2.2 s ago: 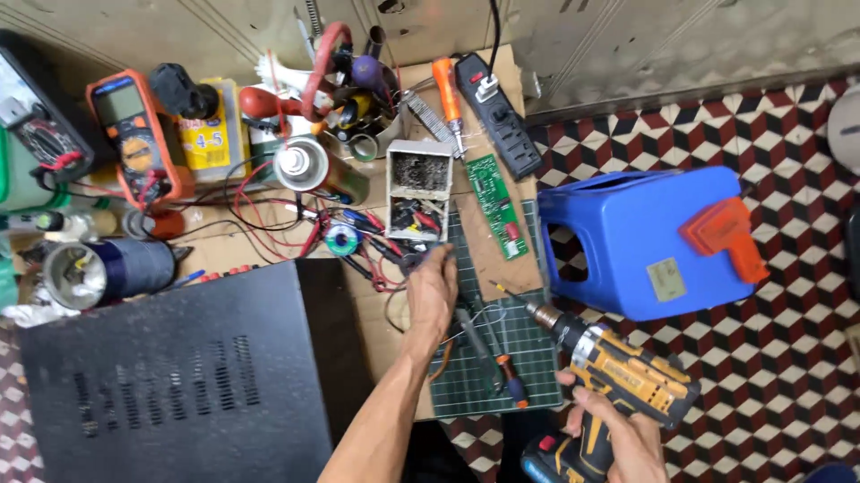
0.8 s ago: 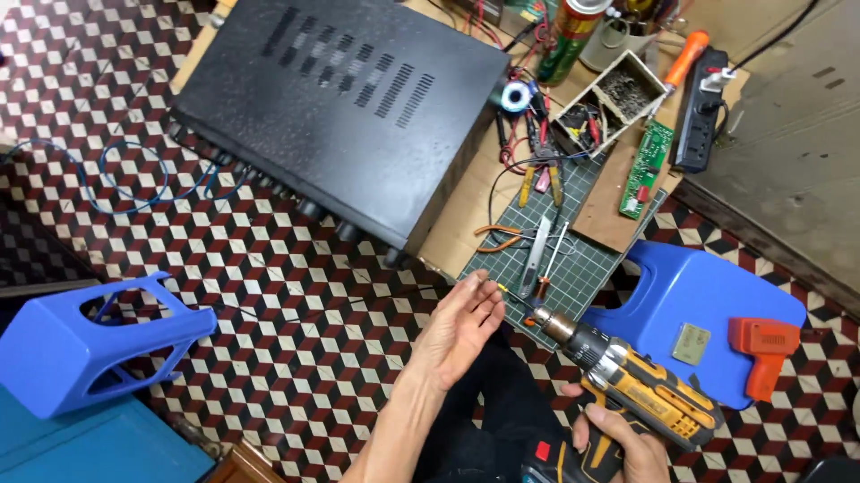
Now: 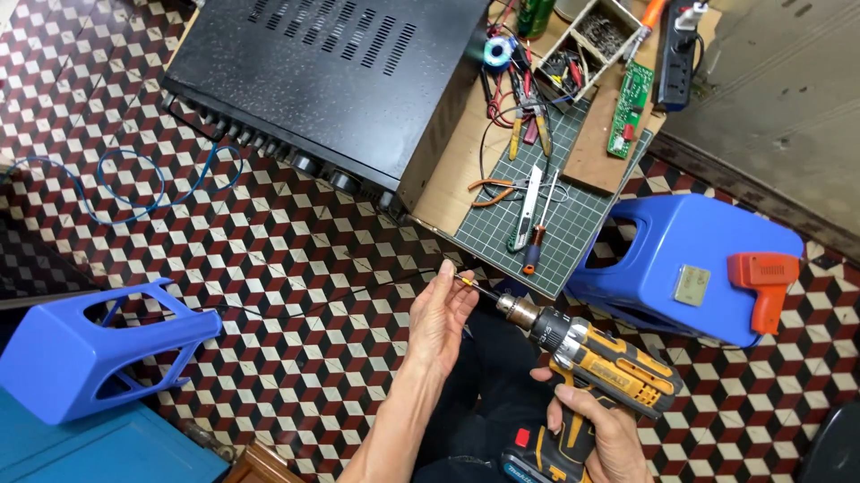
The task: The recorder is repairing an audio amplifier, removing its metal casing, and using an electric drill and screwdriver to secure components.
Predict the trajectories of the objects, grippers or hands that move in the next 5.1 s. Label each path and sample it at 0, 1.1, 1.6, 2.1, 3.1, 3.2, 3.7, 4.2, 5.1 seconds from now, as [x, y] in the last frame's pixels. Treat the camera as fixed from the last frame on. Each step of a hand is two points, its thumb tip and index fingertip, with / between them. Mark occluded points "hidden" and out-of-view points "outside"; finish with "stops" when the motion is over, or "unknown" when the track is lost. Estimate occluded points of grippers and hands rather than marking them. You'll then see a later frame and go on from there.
yellow and black cordless drill: [599, 369] [556, 324] [530, 323] [526, 319] [533, 308] [533, 307] [534, 297] [536, 293] [555, 306]
left hand: [445, 265]/[458, 271] [448, 237]/[456, 231] [428, 247]/[432, 245] [425, 242]/[430, 239] [405, 253]/[399, 247] [406, 253]/[401, 247] [404, 254]/[401, 246] [403, 252]/[400, 247] [380, 244]/[372, 236]
right hand: [563, 387]/[562, 352] [533, 330]/[531, 318] [503, 333]/[498, 319] [499, 328]/[493, 317] [504, 318]/[501, 312] [504, 318]/[501, 312] [504, 312]/[496, 309] [506, 310]/[500, 307] [530, 340]/[530, 333]

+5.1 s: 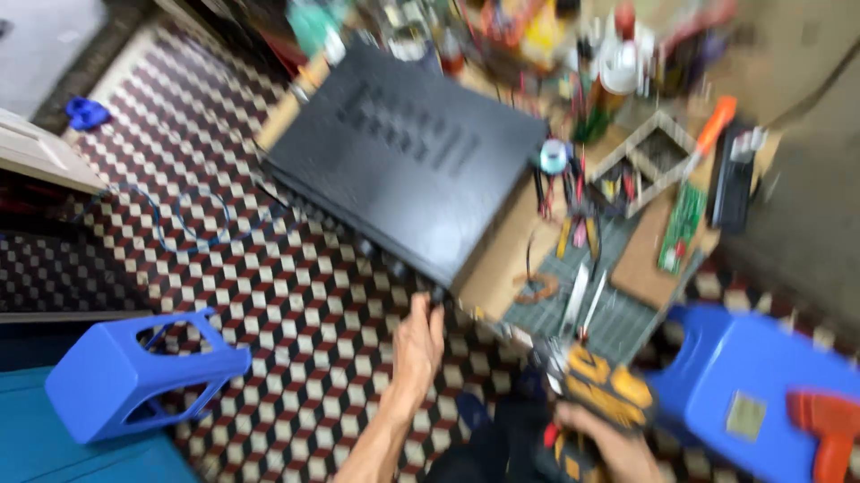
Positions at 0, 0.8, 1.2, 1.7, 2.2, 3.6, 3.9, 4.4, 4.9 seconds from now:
yellow and black cordless drill: [597, 388] [343, 205] [328, 179] [323, 121] [365, 96] [370, 114] [366, 107] [361, 101] [364, 100]
left hand: [438, 309]/[431, 300] [251, 246]/[262, 253] [209, 174]/[224, 191] [260, 126]/[265, 126] [332, 57]/[328, 38] [334, 64]/[339, 62] [339, 75]/[341, 74] [322, 55]/[330, 47] [325, 71]/[327, 58]
right hand: [570, 420]/[569, 412] [332, 220]/[314, 222] [301, 191]/[326, 184] [300, 123]/[316, 122] [344, 103]/[362, 101] [349, 120]/[367, 122] [342, 108]/[365, 118] [337, 100]/[360, 112] [340, 101]/[361, 110]

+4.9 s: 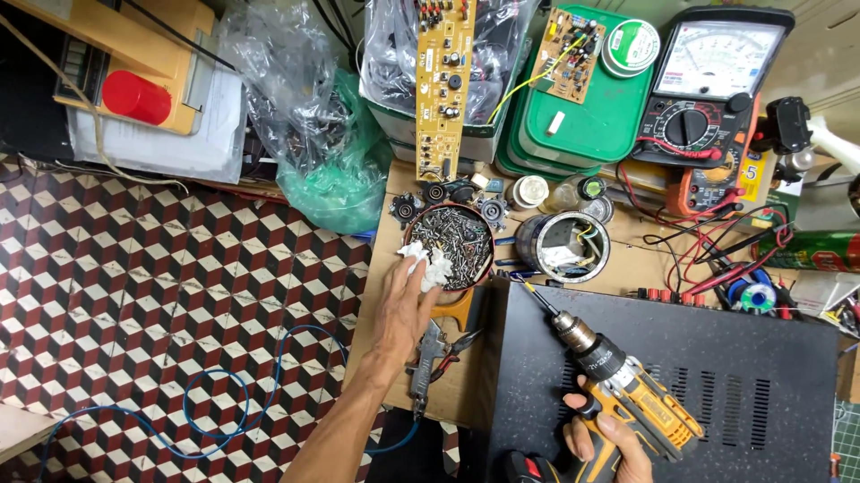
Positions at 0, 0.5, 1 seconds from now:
crumpled white tissue: [427, 264] [520, 229] [507, 244]
left hand: [437, 290]/[419, 261] [521, 235]/[509, 223] [451, 273]/[463, 246]
right hand: [603, 418]/[586, 378] [609, 433]/[595, 387] [616, 435]/[597, 388]

